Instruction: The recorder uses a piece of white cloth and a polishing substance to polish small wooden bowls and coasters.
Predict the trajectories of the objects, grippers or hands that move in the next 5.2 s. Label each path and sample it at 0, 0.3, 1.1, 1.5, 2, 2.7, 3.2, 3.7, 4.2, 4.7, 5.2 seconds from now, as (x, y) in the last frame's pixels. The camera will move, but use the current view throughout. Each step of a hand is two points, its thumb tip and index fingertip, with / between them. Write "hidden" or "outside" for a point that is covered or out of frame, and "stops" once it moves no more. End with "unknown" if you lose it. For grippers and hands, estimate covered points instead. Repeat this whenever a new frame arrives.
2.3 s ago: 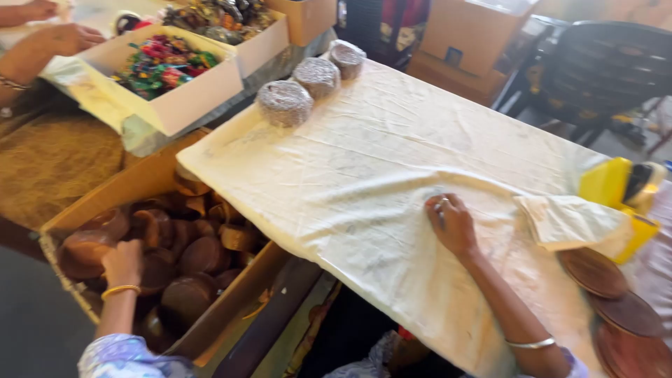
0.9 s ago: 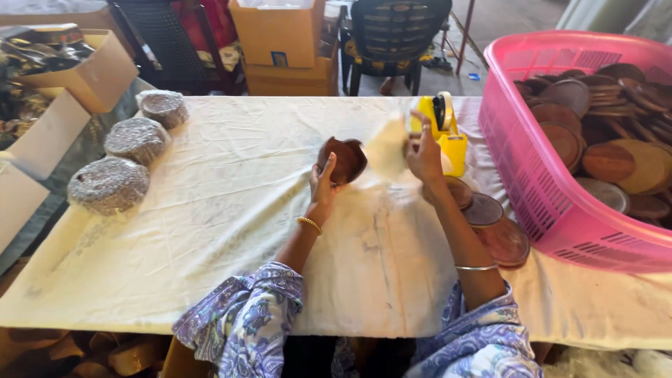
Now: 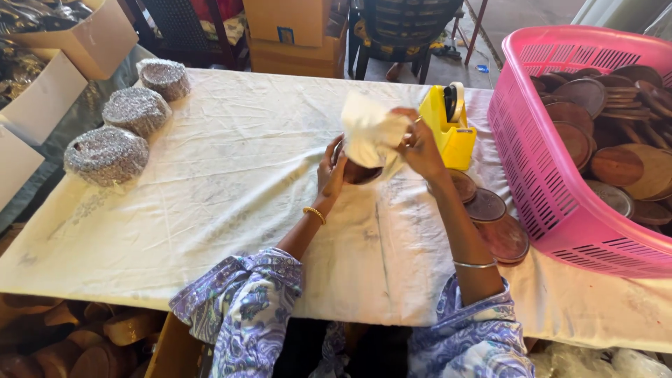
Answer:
notched dark wooden bowl: (359, 168) (348, 166) (363, 171) (367, 171) (370, 174) (370, 175) (367, 174) (365, 168) (365, 171) (372, 174) (373, 177)
white polishing cloth: (372, 130) (357, 149) (393, 148) (377, 173) (373, 179) (383, 168) (379, 175) (375, 183) (376, 178) (384, 168) (389, 167)
left hand: (345, 148)/(342, 136) (346, 152)/(342, 139) (354, 154)/(356, 144) (381, 203)/(366, 143) (380, 200)/(370, 146) (378, 198)/(371, 145) (380, 200)/(368, 144) (377, 201)/(367, 144) (377, 200)/(368, 144) (379, 199)/(370, 146) (377, 198)/(375, 151)
right hand: (390, 150)/(386, 129) (372, 172)/(363, 162) (378, 161)/(375, 151) (380, 176)/(373, 164) (377, 185)/(375, 169) (385, 168)/(389, 154) (380, 172)/(388, 162) (372, 175)/(380, 161) (381, 177)/(373, 170) (383, 177)/(377, 165) (385, 176)/(379, 166)

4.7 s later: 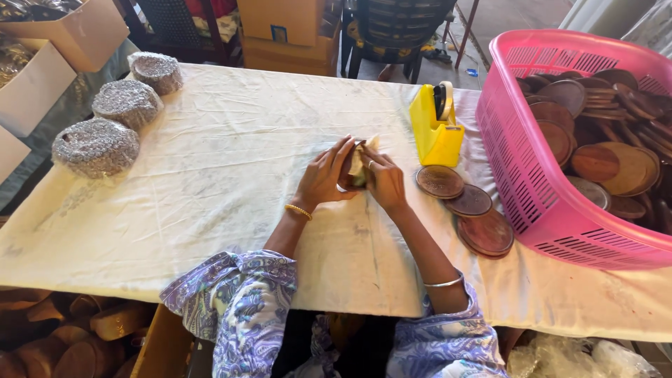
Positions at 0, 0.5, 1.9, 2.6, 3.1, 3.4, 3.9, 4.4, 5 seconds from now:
notched dark wooden bowl: (353, 166) (354, 168) (357, 165) (367, 163) (350, 162) (360, 172) (367, 171) (360, 165) (357, 158)
white polishing cloth: (362, 158) (367, 156) (370, 162) (365, 168) (362, 173) (369, 160) (370, 156) (371, 157) (356, 157)
left hand: (360, 191)/(351, 138) (359, 190)/(356, 142) (352, 185)/(362, 144) (354, 180)/(379, 155) (359, 188)/(346, 142) (365, 184)/(352, 140) (350, 148)/(368, 138) (360, 156)/(366, 133) (337, 143)/(354, 150)
right hand: (365, 169)/(359, 157) (366, 168)/(359, 157) (371, 169)/(367, 164) (378, 173)/(374, 166) (367, 163)/(368, 153) (373, 158)/(370, 149) (374, 163)/(374, 149) (369, 179)/(365, 169) (361, 178)/(354, 166)

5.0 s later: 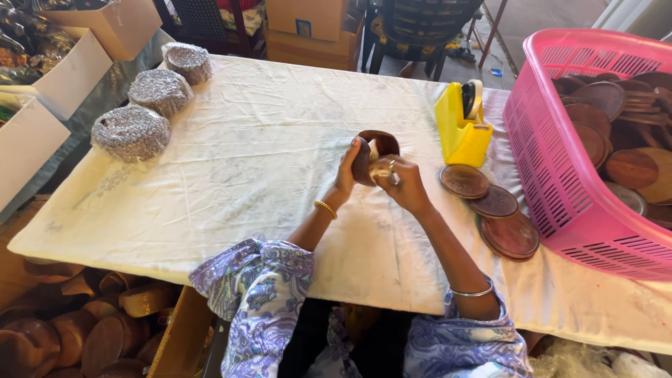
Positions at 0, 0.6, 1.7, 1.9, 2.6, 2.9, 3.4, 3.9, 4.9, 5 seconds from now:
notched dark wooden bowl: (375, 155) (382, 151) (377, 162) (371, 151) (371, 156) (370, 159) (372, 158) (360, 153) (354, 148) (349, 146)
white polishing cloth: (375, 153) (397, 131) (388, 165) (379, 171) (382, 166) (377, 173) (377, 179) (372, 173) (383, 161) (394, 153)
left hand: (355, 139)/(371, 147) (383, 162)/(379, 137) (371, 161)/(378, 150) (359, 152)/(372, 145) (357, 154)/(374, 149) (359, 154)/(375, 150) (362, 153)/(375, 153) (350, 151)/(364, 145) (340, 141)/(359, 144) (326, 136)/(357, 141)
right hand: (378, 175)/(372, 163) (389, 156)/(392, 143) (390, 166)/(389, 161) (373, 172)/(373, 163) (374, 170)/(375, 161) (380, 167)/(384, 159) (379, 175)/(377, 166) (362, 185)/(363, 165) (393, 153)/(383, 148) (426, 139)/(397, 139)

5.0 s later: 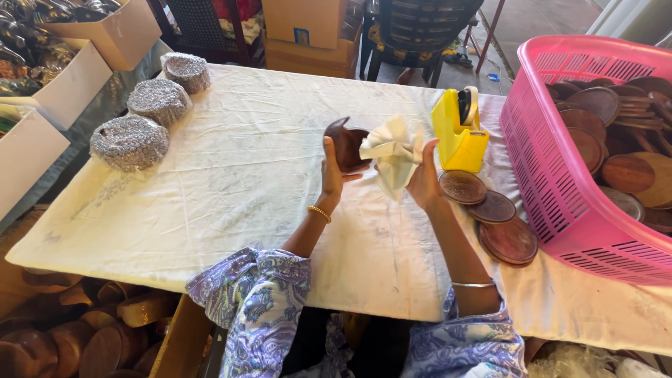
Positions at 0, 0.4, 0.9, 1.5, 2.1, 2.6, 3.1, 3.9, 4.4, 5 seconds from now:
notched dark wooden bowl: (348, 147) (337, 146) (335, 152) (340, 143) stops
white polishing cloth: (393, 154) (372, 167) (360, 163) (360, 172) (366, 169) (358, 176) (384, 160) (371, 172) (351, 154) (357, 161)
left hand: (325, 138)/(356, 143) (313, 136)/(329, 143) (328, 138)/(323, 140) (351, 145)/(345, 150) (357, 151)/(327, 109) (374, 163)/(374, 139) (353, 167)/(366, 130) (379, 173)/(377, 165) (351, 138)/(350, 138) (356, 147)/(351, 151)
right hand: (425, 141)/(396, 141) (392, 175)/(399, 159) (363, 176)/(391, 143) (384, 167)/(383, 165) (381, 163)/(388, 134) (365, 175)/(382, 131) (422, 136)/(418, 132) (400, 151)/(423, 127) (392, 158)/(404, 152) (381, 176)/(377, 170)

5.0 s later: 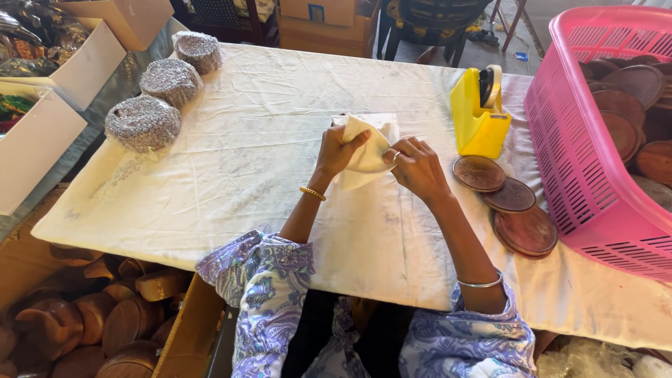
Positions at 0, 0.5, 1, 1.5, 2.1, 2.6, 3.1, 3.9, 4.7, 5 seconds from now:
notched dark wooden bowl: (339, 120) (339, 120) (339, 120) (339, 120) (339, 120) (339, 120) (339, 120) (362, 136) stops
white polishing cloth: (369, 147) (369, 140) (384, 154) (391, 140) (388, 149) (384, 152) (371, 145) (423, 138) (386, 156) (375, 174)
left hand: (368, 133)/(363, 137) (385, 152)/(375, 142) (390, 160)/(368, 96) (383, 152)/(382, 137) (369, 142)/(374, 138) (378, 156)/(374, 128) (370, 150)/(371, 119) (364, 165)/(363, 149) (370, 169)/(349, 123) (363, 160)/(356, 117)
right hand: (394, 163)/(389, 157) (377, 161)/(394, 120) (390, 156)/(389, 152) (403, 140)/(406, 127) (409, 157)/(411, 153) (410, 156)/(406, 154) (391, 153)/(384, 127) (427, 140)/(431, 126) (390, 161)/(383, 150) (370, 170)/(370, 158)

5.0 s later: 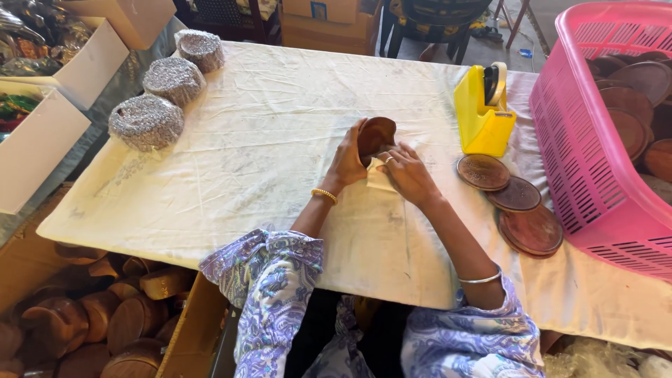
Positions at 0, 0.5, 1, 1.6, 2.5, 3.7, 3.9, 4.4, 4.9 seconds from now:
notched dark wooden bowl: (375, 140) (382, 139) (379, 142) (384, 149) (376, 142) (383, 145) (382, 139) (398, 128) (392, 123)
white polishing cloth: (383, 172) (388, 173) (395, 170) (427, 135) (399, 155) (404, 162) (392, 166) (390, 163) (384, 159)
left hand: (371, 159)/(365, 115) (390, 163)/(372, 120) (387, 173)/(370, 119) (391, 178)/(370, 124) (389, 170)/(365, 117) (388, 175)/(375, 117) (384, 170)/(373, 114) (392, 143)/(378, 111) (383, 143)/(377, 106)
right hand: (378, 168)/(379, 156) (378, 183)/(379, 154) (401, 181)/(391, 149) (421, 149)/(429, 140) (408, 162)/(390, 142) (414, 163)/(399, 147) (402, 166)/(389, 152) (384, 156)/(390, 145) (381, 154)/(378, 141)

